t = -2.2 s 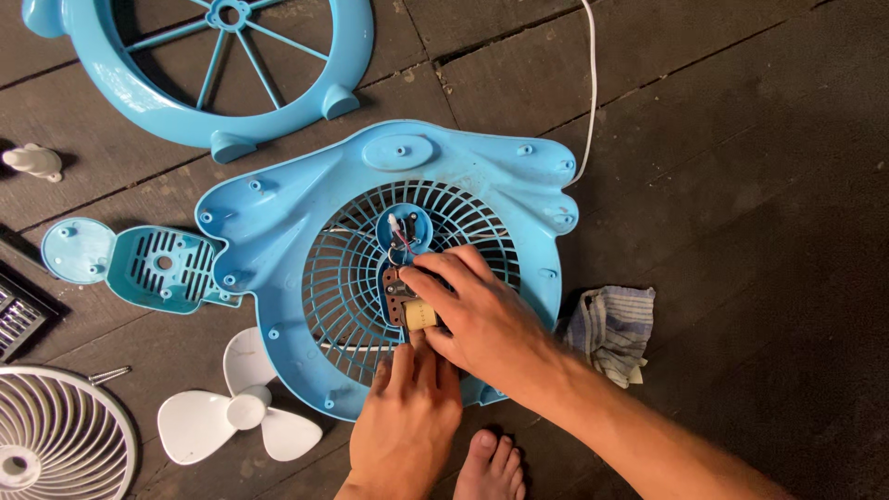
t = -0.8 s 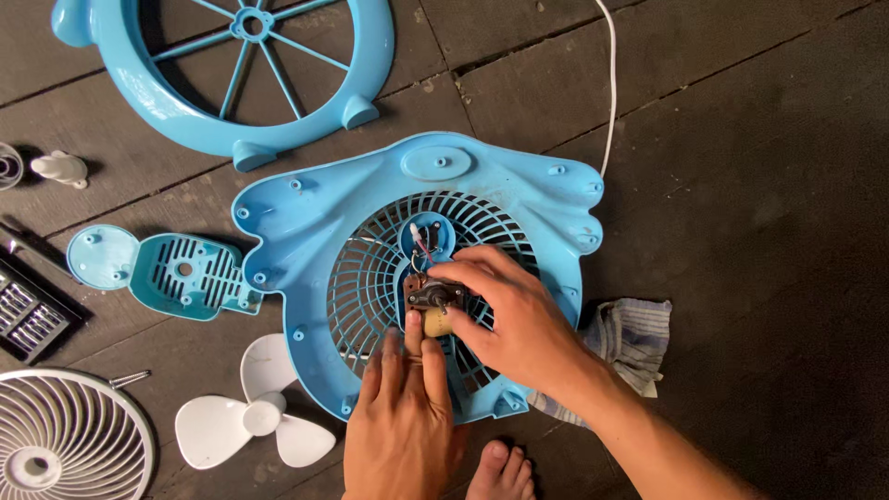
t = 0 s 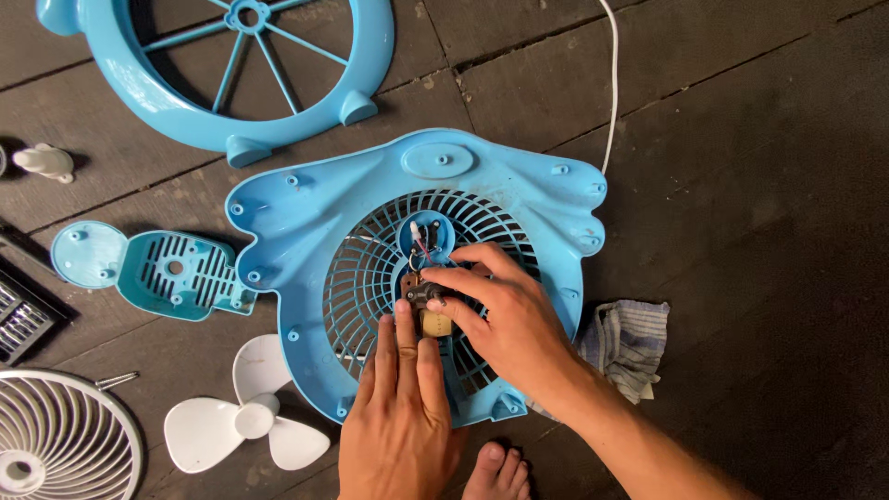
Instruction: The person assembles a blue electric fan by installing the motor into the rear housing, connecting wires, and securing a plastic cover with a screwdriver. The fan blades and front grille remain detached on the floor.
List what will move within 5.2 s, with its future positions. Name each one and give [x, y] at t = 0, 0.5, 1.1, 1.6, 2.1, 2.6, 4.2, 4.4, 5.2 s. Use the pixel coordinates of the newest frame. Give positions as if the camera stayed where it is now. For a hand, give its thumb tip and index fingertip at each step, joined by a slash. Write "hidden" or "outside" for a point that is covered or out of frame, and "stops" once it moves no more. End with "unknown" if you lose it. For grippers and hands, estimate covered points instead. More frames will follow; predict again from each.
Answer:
small fan motor with yellow coil: [429, 301] [439, 312] [445, 310] [420, 313] [416, 315] [420, 325] outside stops
blue slotted motor cover: [158, 269] [158, 269] [158, 269] [158, 269] [158, 269] [158, 269] [19, 277] [356, 286] [451, 272]
left hand: [445, 397]/[414, 323] [436, 399]/[415, 319] [438, 397]/[422, 306] [448, 387]/[413, 304] [446, 376]/[420, 311] [468, 388]/[428, 325] [95, 409]/[75, 407] [346, 444]/[356, 435] [400, 344]/[385, 291]
right hand: [437, 305]/[429, 273] [435, 310]/[433, 268] [443, 297]/[440, 251] [430, 290]/[417, 268] [447, 282]/[436, 271] [410, 274]/[448, 254] outside [621, 409]/[558, 379] [431, 355]/[498, 248]

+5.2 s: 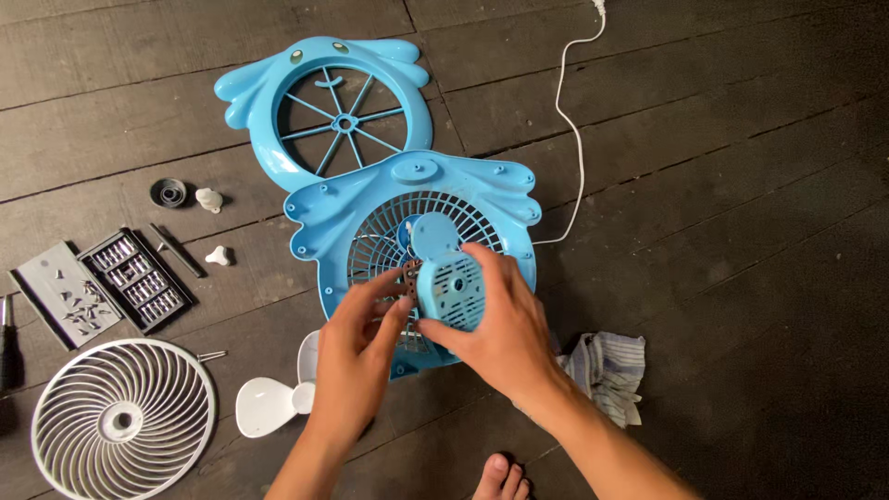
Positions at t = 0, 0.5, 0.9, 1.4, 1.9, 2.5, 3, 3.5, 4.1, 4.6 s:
blue slotted motor cover: [449, 275] [424, 270] [426, 269] [425, 270] stops
left hand: [405, 305]/[400, 274] [399, 286]/[399, 253] [403, 284]/[400, 253] [398, 281]/[400, 255] [395, 279]/[401, 257] [396, 273]/[401, 253] [396, 275]/[400, 256] [395, 274]/[399, 254] [208, 352]/[211, 337] [210, 363]/[203, 351]
right hand: [427, 323]/[471, 244] [434, 326]/[435, 243] [439, 331]/[439, 240] [435, 324]/[438, 242] [436, 324]/[434, 243] [437, 323]/[434, 243] [439, 322]/[432, 243] [437, 321]/[431, 242] [518, 300]/[537, 229] [481, 477]/[453, 431]

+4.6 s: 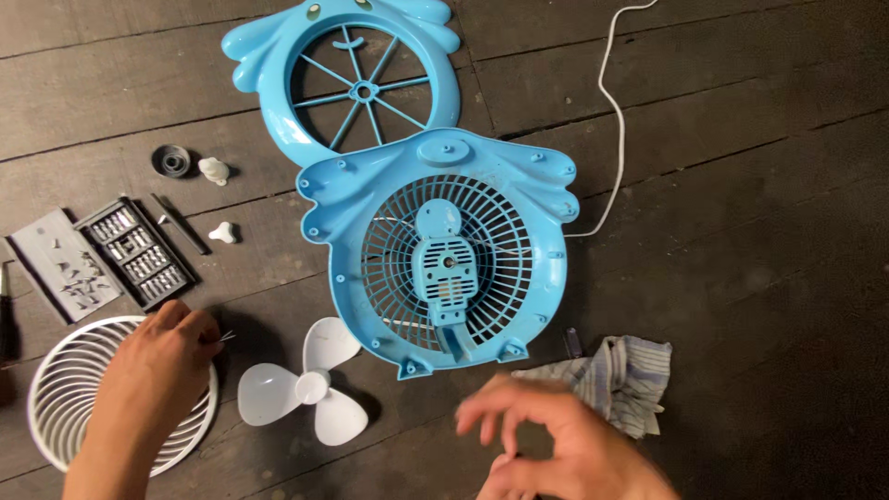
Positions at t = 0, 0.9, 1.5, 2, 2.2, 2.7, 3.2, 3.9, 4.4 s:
purple-handled screwdriver: [572, 343] [681, 303] [683, 353] [513, 333] [508, 337] [518, 335] [515, 336] [516, 284] [468, 283]
striped cloth rag: [608, 385] [608, 385] [684, 429] [710, 427] stops
long silver screw: [225, 335] [340, 324] [353, 317] [396, 306] [405, 305] [409, 309] [411, 311] [443, 284] [425, 284]
left hand: [215, 348]/[207, 336] [345, 329]/[349, 314] [363, 317]/[363, 305] [397, 309]/[402, 295] [407, 310]/[413, 296] [417, 312]/[419, 297] [420, 320]/[420, 301] [359, 316]/[346, 276] [353, 317]/[335, 284]
right hand: [498, 485]/[470, 434] [696, 305]/[687, 301] [687, 357]/[682, 334] [521, 341]/[511, 315] [519, 344]/[510, 323] [528, 342]/[515, 318] [524, 342]/[510, 320] [510, 287]/[512, 269] [460, 291]/[467, 279]

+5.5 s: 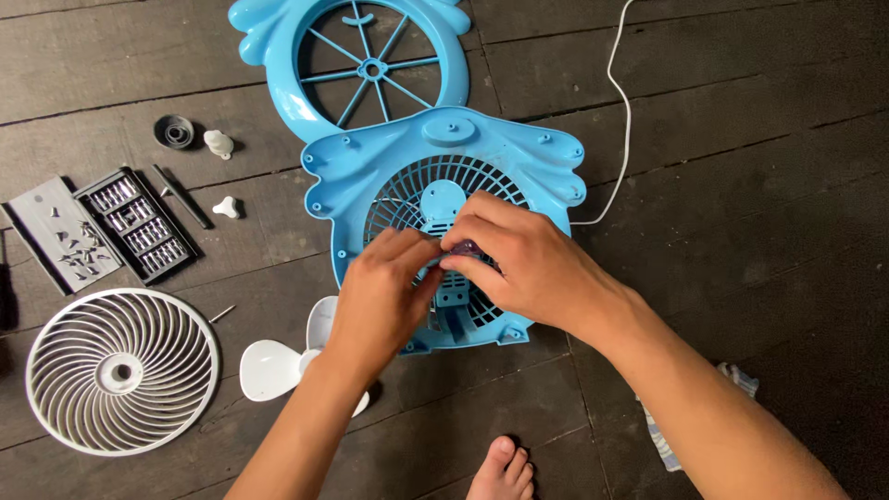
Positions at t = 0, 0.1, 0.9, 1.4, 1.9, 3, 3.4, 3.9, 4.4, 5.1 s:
left hand: [442, 271]/[443, 251] [440, 267]/[442, 252] [431, 277]/[434, 250] [453, 292]/[454, 217] [455, 297]/[454, 217] [443, 304]/[455, 219] [432, 288]/[419, 245] [480, 282]/[431, 255] [470, 283]/[425, 233] [451, 284]/[440, 226]
right hand: [445, 267]/[454, 248] [442, 265]/[446, 234] [450, 264]/[445, 240] [450, 259]/[445, 236] [443, 256]/[443, 234] [465, 268]/[474, 247] [457, 268]/[476, 245] [448, 261]/[483, 237] [451, 258]/[465, 219] [447, 267]/[456, 234]

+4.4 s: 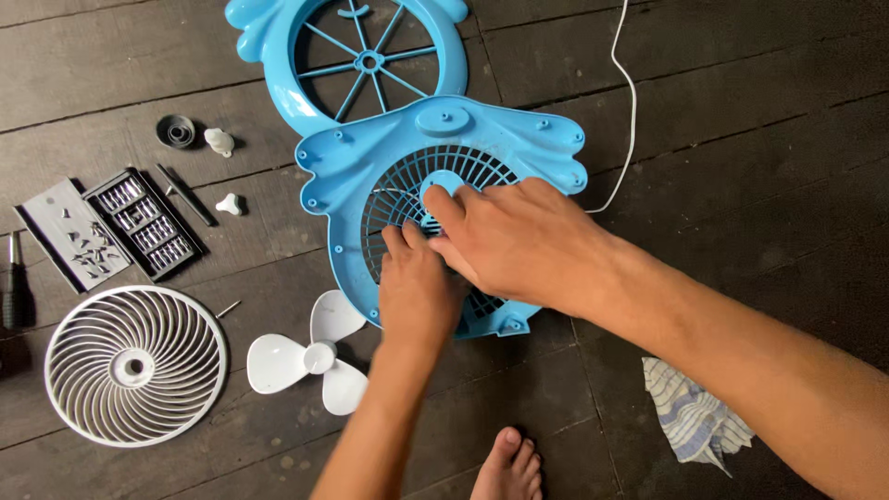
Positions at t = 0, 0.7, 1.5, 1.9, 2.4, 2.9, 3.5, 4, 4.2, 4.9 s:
purple-handled screwdriver: hidden hidden hidden hidden hidden [519, 226] [525, 270] [458, 234] stops
long silver screw: [229, 308] [229, 308] [229, 308] [229, 308] [220, 301] [261, 287] [331, 262] [283, 241] [291, 239] [297, 248]
left hand: [465, 272]/[418, 222] [445, 274]/[432, 214] [439, 273]/[434, 220] [437, 277]/[434, 216] [218, 310]/[211, 296] [220, 266]/[217, 242] [332, 271]/[344, 257] [277, 245]/[304, 258] [286, 242]/[309, 257] [329, 229]/[321, 258]
right hand: [436, 246]/[450, 205] [433, 254]/[441, 221] [429, 252]/[458, 221] [430, 252]/[452, 221] [421, 259]/[465, 232] [533, 223]/[554, 218] [523, 297]/[518, 283] [462, 288]/[443, 215] stops

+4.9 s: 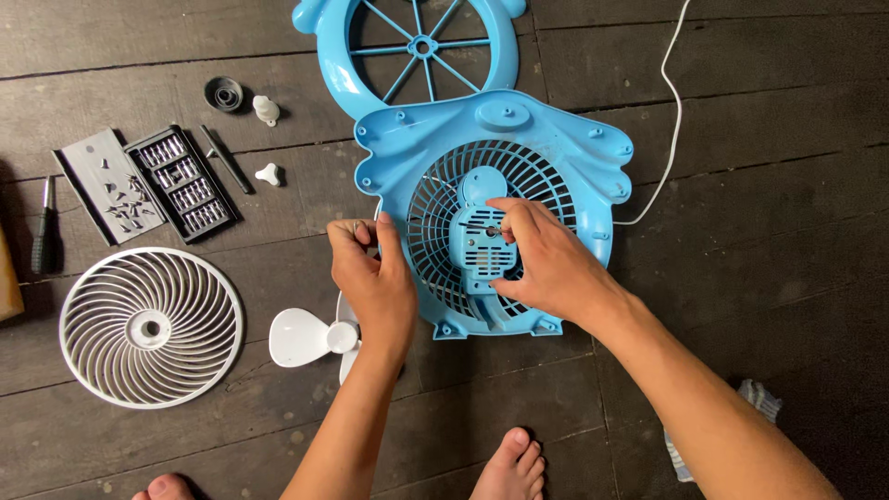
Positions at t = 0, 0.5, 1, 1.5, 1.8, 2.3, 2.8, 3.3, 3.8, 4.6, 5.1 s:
purple-handled screwdriver: [501, 231] [507, 236] [507, 319] [511, 319] [515, 318] [587, 300] [645, 267] [647, 267] [651, 273] [630, 244] [600, 235]
long silver screw: [356, 228] [366, 231] [416, 248] [479, 268] [487, 268] [514, 246] [568, 243] [577, 248] [588, 255] [596, 240] [573, 238]
left hand: [382, 212]/[370, 241] [387, 216]/[377, 241] [421, 249]/[438, 242] [441, 255]/[460, 249] [455, 255]/[468, 247] [471, 243]/[483, 234] [553, 278]/[534, 210] [551, 259]/[552, 245] [556, 271]/[561, 256] [541, 271]/[541, 230] [510, 279]/[516, 207]
right hand: [496, 285]/[493, 208] [496, 292]/[495, 203] [527, 328]/[517, 327] [513, 331]/[513, 327] [517, 331]/[516, 318] [600, 313]/[595, 300] [663, 276]/[652, 261] [668, 272]/[656, 260] [667, 279]/[657, 266] [633, 253]/[631, 234] [596, 243]/[597, 226]

